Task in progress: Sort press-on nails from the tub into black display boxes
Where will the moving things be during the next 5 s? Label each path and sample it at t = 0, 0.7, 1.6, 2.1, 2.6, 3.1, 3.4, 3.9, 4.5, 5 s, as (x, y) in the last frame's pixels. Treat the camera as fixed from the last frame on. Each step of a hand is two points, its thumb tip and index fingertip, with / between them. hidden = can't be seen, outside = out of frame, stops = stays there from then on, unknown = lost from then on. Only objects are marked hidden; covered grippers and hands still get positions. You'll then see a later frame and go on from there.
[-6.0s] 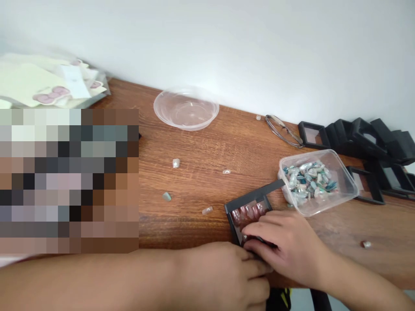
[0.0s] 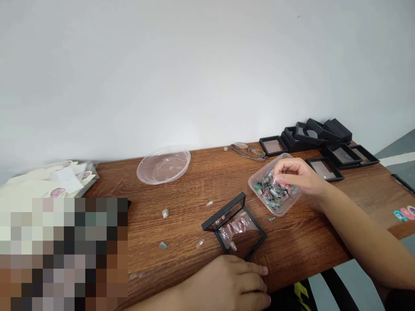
pink press-on nail with silver gems: hidden hidden hidden hidden hidden hidden hidden (283, 179) (256, 225) (239, 241)
pale glittery press-on nail: (274, 177) (281, 180) (286, 163) (300, 176) (273, 172) hidden hidden hidden hidden hidden
left hand: (264, 306)/(270, 301) (261, 306)/(269, 302) (259, 305)/(268, 299) (258, 305)/(267, 300) (261, 305)/(268, 302) (262, 302)/(268, 298) (262, 301)/(268, 300) (261, 302)/(269, 299) (263, 298)/(268, 298) (261, 298)/(260, 300)
right hand: (273, 179)/(279, 182) (282, 180)/(281, 183) (288, 167)/(287, 169) (303, 181)/(301, 183) (275, 175)/(273, 170) (271, 192)/(268, 191) (271, 186)/(267, 185) (282, 179)/(272, 179) (266, 225)/(258, 232) (247, 245)/(243, 244)

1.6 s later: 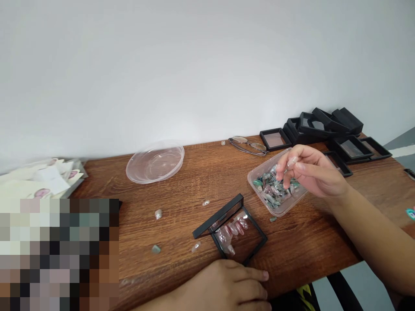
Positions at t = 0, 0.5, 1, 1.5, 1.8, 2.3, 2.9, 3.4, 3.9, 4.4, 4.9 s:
pink press-on nail with silver gems: hidden hidden hidden hidden hidden (287, 179) (256, 233) (238, 246) (236, 243) stops
pale glittery press-on nail: (292, 162) (310, 179) (275, 169) hidden hidden hidden hidden hidden hidden hidden hidden
left hand: outside/(270, 308) outside/(269, 308) outside/(270, 310) outside/(270, 307) outside/(269, 309) outside/(270, 308) (264, 309)/(270, 307) (262, 306)/(261, 307) (264, 304)/(260, 308) (264, 306)/(266, 308) (264, 310)/(268, 308)
right hand: (294, 166)/(292, 168) (316, 186)/(311, 187) (278, 173)/(275, 167) (273, 190)/(270, 189) (274, 186)/(269, 184) (287, 179)/(275, 179) (268, 234)/(259, 244) (246, 254)/(242, 250) (242, 251)/(244, 252) (260, 239)/(256, 244) (270, 187)/(266, 183)

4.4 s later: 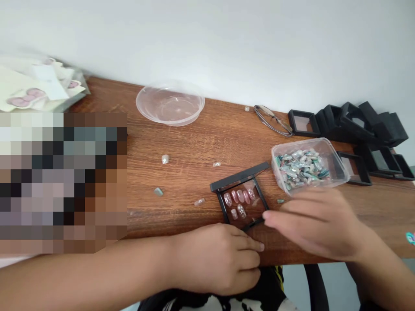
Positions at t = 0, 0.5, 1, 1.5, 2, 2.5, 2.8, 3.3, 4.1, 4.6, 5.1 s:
plain mauve press-on nail: hidden hidden hidden hidden (301, 164) (315, 163) (273, 204) (250, 208) (245, 212) stops
clear plastic tub of nails: (309, 168) (309, 168) (309, 168) (309, 168) (309, 168) (309, 168) (309, 168) (309, 168) (309, 168) (321, 159) (319, 159)
right hand: (277, 217)/(268, 220) (290, 171)/(285, 166) (290, 175)/(295, 178) (287, 171)/(286, 174) (299, 166)/(300, 167) (315, 164)/(318, 162) (285, 207)/(274, 211) (261, 220)/(256, 217) (253, 222)/(247, 218) (303, 183)/(298, 184) (307, 157)/(307, 154)

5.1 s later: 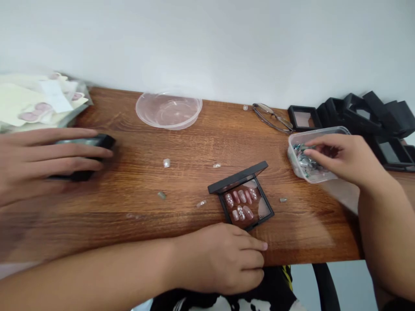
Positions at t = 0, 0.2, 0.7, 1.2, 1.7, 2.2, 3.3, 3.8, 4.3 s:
mauve press-on nail with ring ornament: hidden hidden hidden hidden hidden hidden (310, 149) (320, 150) (340, 151)
clear plastic tub of nails: (322, 155) (324, 156) (327, 158) (330, 160) stops
right hand: (308, 153)/(308, 150) (301, 160)/(298, 154) (302, 161)/(305, 160) (307, 162)/(307, 164) (304, 157)/(303, 158) (318, 146)/(316, 145) (312, 151)/(307, 153) (319, 150)/(315, 150) (342, 153)/(327, 156)

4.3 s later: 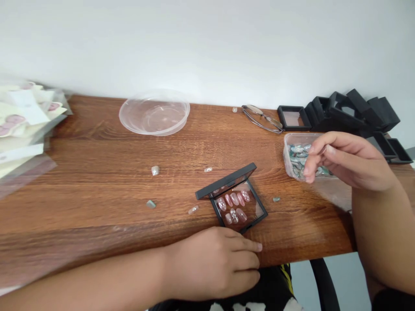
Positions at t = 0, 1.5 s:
mauve press-on nail with ring ornament: (324, 149) (249, 210)
right hand: (326, 151)/(312, 155) (259, 212)/(255, 215)

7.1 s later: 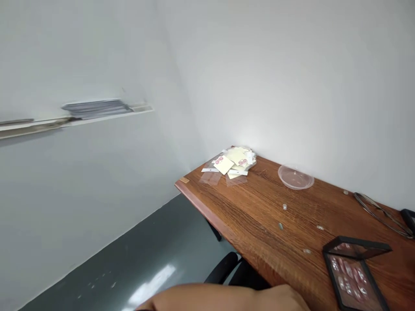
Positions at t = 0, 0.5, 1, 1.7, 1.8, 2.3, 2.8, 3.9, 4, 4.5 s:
small shiny pink press-on nail: hidden hidden outside (381, 290) (374, 288) (364, 281) (364, 283) (362, 284) (363, 286) (367, 284)

